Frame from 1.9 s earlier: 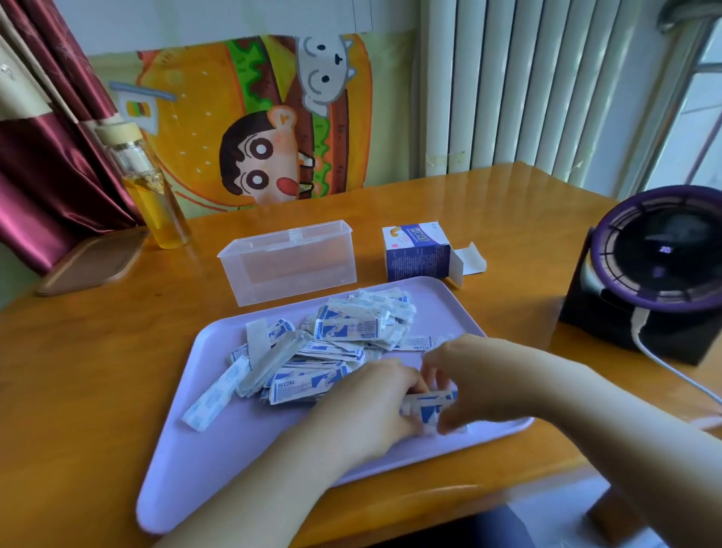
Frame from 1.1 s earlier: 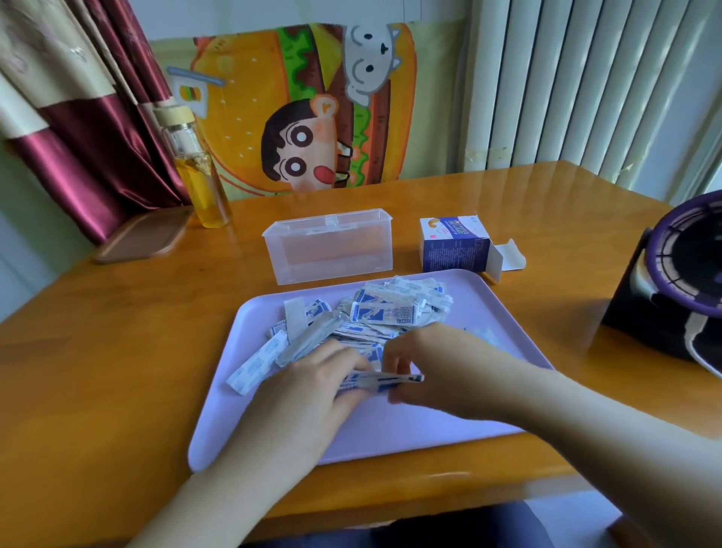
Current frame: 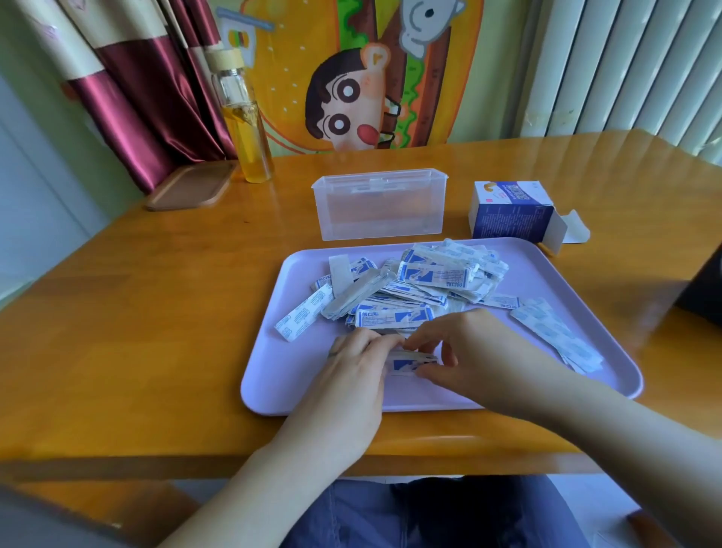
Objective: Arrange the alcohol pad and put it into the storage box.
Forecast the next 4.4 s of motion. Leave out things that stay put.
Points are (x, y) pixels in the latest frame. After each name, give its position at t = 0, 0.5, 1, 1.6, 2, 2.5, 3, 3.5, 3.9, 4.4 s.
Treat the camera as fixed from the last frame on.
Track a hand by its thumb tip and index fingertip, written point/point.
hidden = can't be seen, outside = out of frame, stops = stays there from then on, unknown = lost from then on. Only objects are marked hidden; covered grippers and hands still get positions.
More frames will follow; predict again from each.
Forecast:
stack of blue-and-white pad packets: (406, 360) (394, 292) (378, 226) (353, 188) (356, 189) (348, 150) (346, 111) (348, 198) (335, 229) (332, 234)
left hand: (385, 350)/(408, 313) (382, 293)/(402, 296) (399, 226)/(424, 229) (383, 172)/(408, 179) (382, 187)/(397, 185) (373, 156)/(381, 163) (369, 126)/(364, 109) (322, 191)/(334, 192) (328, 202)/(336, 206) (328, 204)/(335, 209)
right hand: (411, 361)/(392, 344) (407, 294)/(422, 291) (394, 204)/(396, 197) (355, 237)/(344, 99) (352, 254)/(340, 110) (362, 143)/(362, 150) (347, 120)/(345, 130) (347, 192)/(353, 194) (341, 215)/(349, 214) (338, 219)/(348, 217)

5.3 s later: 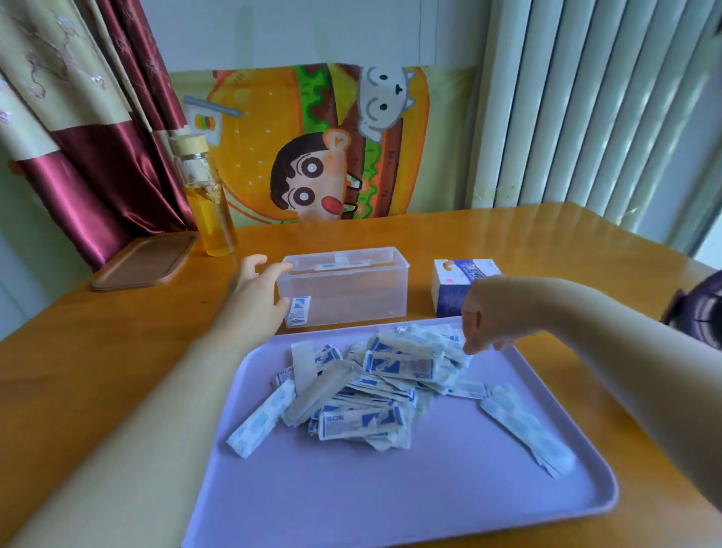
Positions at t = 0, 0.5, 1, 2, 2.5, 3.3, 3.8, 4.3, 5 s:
stack of pale patterned pad packets: (527, 429) (516, 414) (528, 409) (246, 378) (172, 394) (232, 396) (262, 397) (234, 389) (224, 400)
thick stack of blue-and-white pad packets: hidden hidden hidden hidden hidden (288, 356) (248, 364) (266, 367) (220, 478)
long pale patterned pad packet: (262, 418) (262, 418) (262, 418) (251, 408) (246, 402) hidden hidden hidden hidden
left hand: (283, 295)/(288, 262) (412, 327)/(438, 327) (416, 363)/(439, 362) (234, 341)/(230, 317) (149, 350)/(153, 343) (214, 361)/(226, 346) (244, 343)/(265, 350) (238, 339)/(233, 343) (223, 355)/(220, 358)
right hand: (466, 345)/(476, 345) (516, 446)/(536, 416) (531, 435)/(550, 427) (329, 367)/(318, 373) (245, 393)/(245, 388) (295, 369)/(306, 332) (290, 349)/(282, 355) (306, 351)/(292, 356) (328, 394)/(319, 388)

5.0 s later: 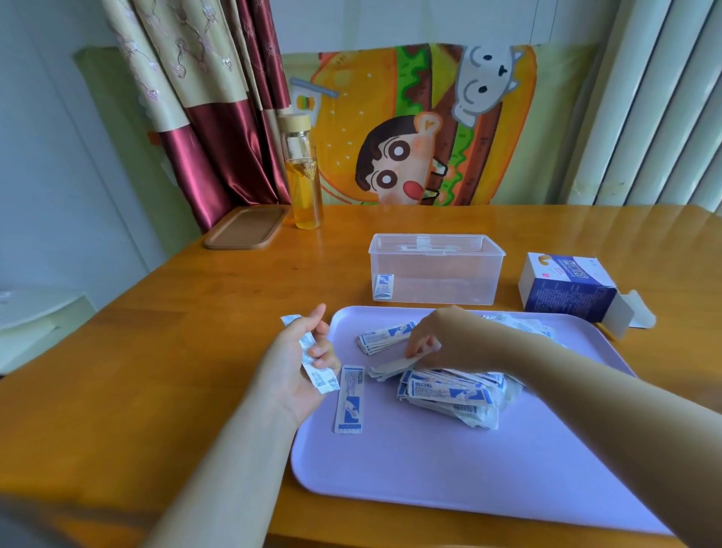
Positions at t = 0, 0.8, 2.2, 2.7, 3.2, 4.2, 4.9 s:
stack of pale patterned pad packets: (311, 355) (370, 361) (318, 340) (317, 347) (335, 355) (316, 335) (355, 359)
small bunch of white-backed blue pad packets: (400, 364) (416, 330) (379, 366) hidden hidden hidden hidden
small bunch of blue-and-white pad packets: (386, 338) (386, 338) (386, 338) (386, 338) (377, 338) (360, 394) hidden
pale patterned pad packet: hidden hidden hidden (412, 366) (412, 366) (403, 363) (411, 324)
left hand: (328, 312)/(324, 314) (407, 328)/(412, 327) (347, 353)/(330, 345) (324, 351)/(333, 345) (346, 369)/(346, 368) (340, 337)/(339, 334) (391, 320)/(387, 332)
right hand: (414, 363)/(404, 357) (418, 344)/(411, 332) (372, 376)/(381, 367) (392, 320)/(382, 306) (399, 342)/(398, 326) (392, 373)/(403, 347) (403, 335)/(392, 342)

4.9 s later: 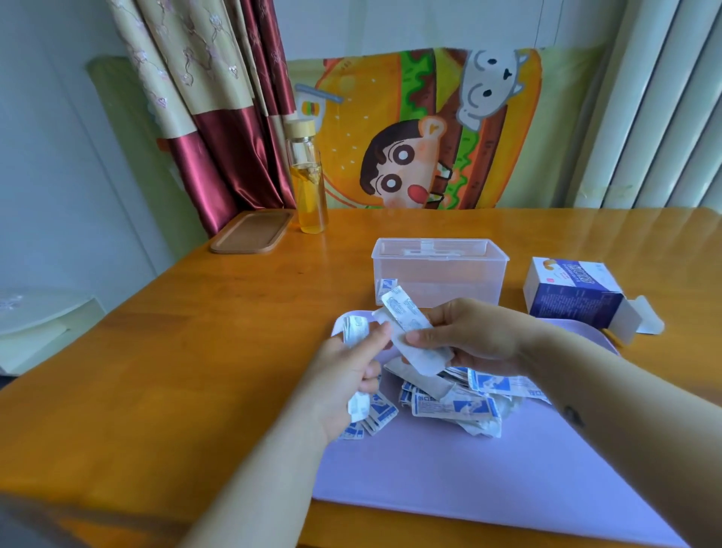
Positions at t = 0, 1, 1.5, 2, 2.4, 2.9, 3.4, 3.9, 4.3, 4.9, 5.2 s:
stack of pale patterned pad packets: (357, 365) (330, 336) (321, 361) (376, 360) (405, 368) (423, 359) (468, 356) (476, 268) (452, 204) (426, 230) (415, 277)
pale patterned pad packet: (413, 330) (403, 325) (337, 328) hidden hidden hidden hidden hidden hidden hidden hidden
left hand: (393, 326)/(388, 338) (352, 331)/(359, 346) (338, 313)/(350, 307) (386, 334)/(400, 324) (423, 350)/(430, 342) (454, 346)/(450, 354) (484, 338)/(506, 342) (471, 265)/(502, 280) (447, 222)/(460, 232) (381, 241)/(393, 240) (385, 260)/(395, 264)
right hand: (405, 341)/(394, 348) (400, 321)/(412, 320) (423, 390)/(428, 367) (369, 383)/(362, 319) (404, 435)/(379, 288) (423, 426)/(375, 315) (468, 289)/(440, 304) (485, 250)/(466, 221) (450, 203)/(455, 220) (427, 232)/(431, 239) (422, 279)/(424, 274)

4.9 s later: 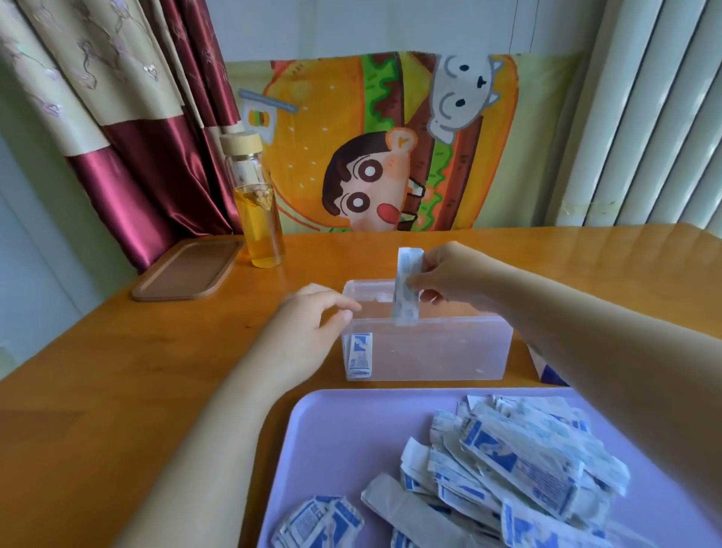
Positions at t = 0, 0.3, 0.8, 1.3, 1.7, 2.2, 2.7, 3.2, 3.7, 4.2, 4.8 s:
stack of pale patterned pad packets: (407, 286) (395, 342) (382, 366) (376, 367) (385, 369) stops
thick stack of blue-and-white pad packets: (319, 525) (319, 525) (319, 525) (319, 525) (319, 525) (319, 525) (340, 527) (327, 529) (325, 520) (393, 546) outside
left hand: (349, 304)/(364, 299) (355, 328)/(369, 331) (356, 332)/(370, 335) (354, 329)/(367, 332) (357, 351)/(368, 318) (352, 461)/(356, 428) outside/(336, 474) outside outside outside outside
right hand: (408, 282)/(413, 289) (404, 336)/(405, 332) (390, 356)/(397, 356) (390, 344)/(394, 343) (447, 335)/(449, 342) (515, 454)/(534, 445) (548, 436)/(544, 401) outside/(445, 526) outside/(433, 541) outside/(374, 492) outside

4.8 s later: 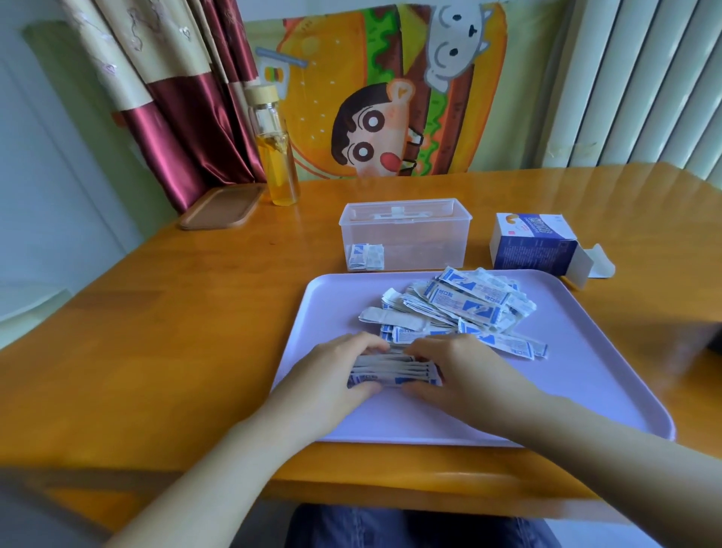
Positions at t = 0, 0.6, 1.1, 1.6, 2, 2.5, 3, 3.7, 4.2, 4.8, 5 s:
thick stack of blue-and-white pad packets: (390, 368) (398, 368) (407, 375) (393, 333) (392, 314) (404, 320) (388, 254) (384, 168) (402, 218) (399, 260) (399, 262)
left hand: (384, 377)/(396, 341) (389, 378)/(392, 307) (393, 375)/(404, 329) (389, 342)/(406, 328) (420, 318)/(433, 310) (430, 310)/(440, 306) (414, 264)/(410, 261) (382, 172)/(385, 170) (363, 218)/(373, 218) (365, 227)/(373, 229) (365, 227)/(373, 229)
right hand: (400, 377)/(401, 365) (407, 384)/(391, 333) (416, 376)/(395, 349) (407, 317)/(413, 321) (397, 317)/(378, 247) (388, 362)/(369, 231) (389, 239)/(395, 246) (376, 173)/(373, 174) (398, 216)/(403, 216) (399, 254)/(404, 256) (391, 254)/(405, 254)

